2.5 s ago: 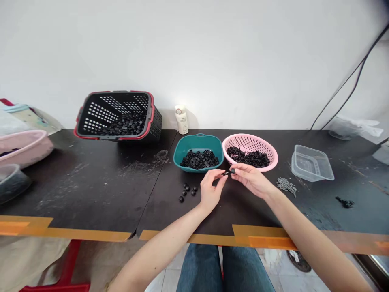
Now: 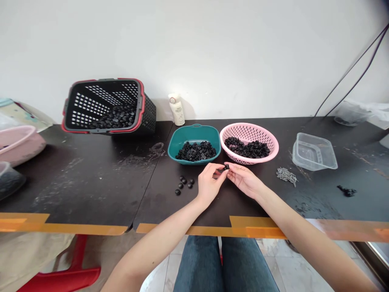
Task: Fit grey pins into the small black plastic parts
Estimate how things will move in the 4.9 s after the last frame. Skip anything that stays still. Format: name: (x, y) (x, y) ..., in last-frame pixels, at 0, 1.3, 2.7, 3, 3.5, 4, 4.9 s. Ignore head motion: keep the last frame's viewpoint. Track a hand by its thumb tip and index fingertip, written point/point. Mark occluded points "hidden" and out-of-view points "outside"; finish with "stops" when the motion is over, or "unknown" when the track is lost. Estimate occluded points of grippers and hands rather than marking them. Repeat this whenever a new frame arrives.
left hand: (227, 172)/(225, 169) (231, 173)/(224, 176) (228, 173)/(226, 170) stops
right hand: (230, 167)/(227, 163) (229, 167)/(232, 173) (233, 166)/(231, 166) stops

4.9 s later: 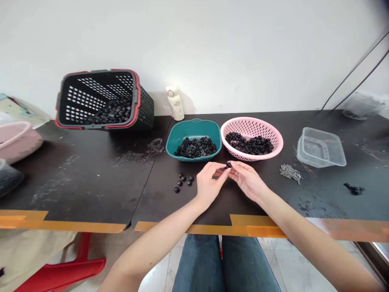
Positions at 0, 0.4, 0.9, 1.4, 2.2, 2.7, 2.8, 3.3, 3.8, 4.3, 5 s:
round black plastic cap: (229, 165) (229, 166) (228, 167) (227, 171) (227, 171) (229, 171) (228, 171) (227, 170) (228, 172) (227, 174) (230, 181)
left hand: (229, 171)/(228, 167) (229, 171)/(227, 168) (230, 171)/(223, 167) (230, 176)/(232, 164) (230, 176)/(229, 164) (226, 174)/(229, 168) (225, 173)/(228, 168) (221, 172)/(226, 164) (227, 178)/(230, 165) (226, 178)/(230, 170) (229, 185)/(233, 177)
right hand: (234, 163)/(230, 163) (233, 164)/(230, 164) (232, 165)/(228, 164) (231, 181)/(229, 169) (233, 172)/(228, 168) (231, 175)/(232, 168) (230, 176)/(231, 168) (231, 174)/(227, 166) (232, 175)/(233, 173) (230, 180)/(231, 163) (226, 191)/(224, 170)

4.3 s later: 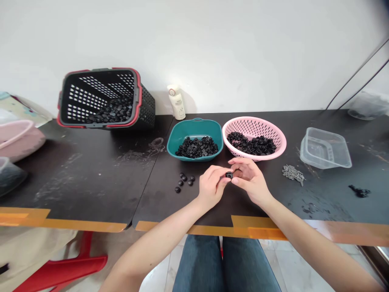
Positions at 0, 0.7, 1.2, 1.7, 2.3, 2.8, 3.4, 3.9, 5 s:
round black plastic cap: (229, 175) (232, 182) (232, 187) (233, 176) (230, 176) (228, 170) hidden hidden hidden
small black plastic insert: hidden hidden hidden (230, 178) (226, 175) (224, 170) (227, 169) (224, 170) (368, 188)
left hand: (228, 179)/(231, 171) (231, 186)/(234, 178) (229, 194)/(235, 181) (228, 183)/(230, 176) (224, 179)/(224, 172) (221, 173)/(225, 169) (224, 172)/(227, 170) (223, 173)/(224, 173) (364, 189)/(367, 188)
right hand: (232, 181)/(233, 164) (228, 192)/(226, 171) (231, 194)/(228, 175) (233, 182)/(232, 173) (231, 182)/(232, 173) (232, 173)/(230, 168) (231, 171)/(234, 180) (227, 168)/(230, 174) unknown

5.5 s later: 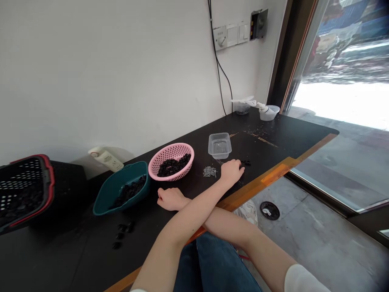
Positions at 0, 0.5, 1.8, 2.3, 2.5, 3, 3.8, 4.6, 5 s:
grey pin: hidden hidden (152, 212) (152, 212) (152, 211) (144, 202) (141, 213) (145, 208) (145, 208)
small black plastic insert: hidden hidden hidden hidden (121, 188) (148, 211) (141, 213) (146, 208) (147, 208)
left hand: (243, 169)/(240, 168) (152, 186)/(151, 175) (127, 197)/(127, 193) (126, 201)/(126, 198) (124, 194)/(125, 190) (151, 213)/(150, 209) (138, 211)/(144, 215) (144, 211)/(150, 205) (145, 211)/(151, 205)

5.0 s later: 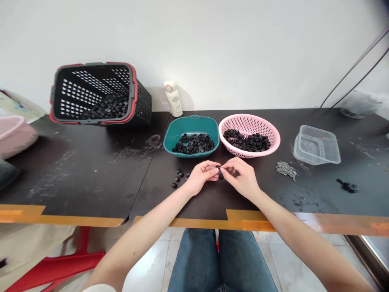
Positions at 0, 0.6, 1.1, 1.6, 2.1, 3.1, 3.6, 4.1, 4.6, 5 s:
round black plastic cap: (221, 175) (221, 175) (219, 177) (223, 166) (221, 167) (220, 170) (220, 169) stops
grey pin: (219, 167) (217, 166) (209, 159) (216, 167) (216, 169) hidden hidden hidden hidden hidden
small black plastic insert: (218, 167) (217, 166) (207, 159) (215, 167) stops
left hand: (219, 171)/(220, 166) (216, 166)/(216, 168) (209, 164)/(207, 159) (214, 171)/(213, 165) (218, 175)/(217, 168) stops
right hand: (224, 171)/(222, 170) (223, 171)/(218, 165) (221, 179)/(218, 177) (225, 164)/(222, 167) (225, 166)/(222, 166) (223, 168)/(228, 173) (223, 169)/(220, 168) stops

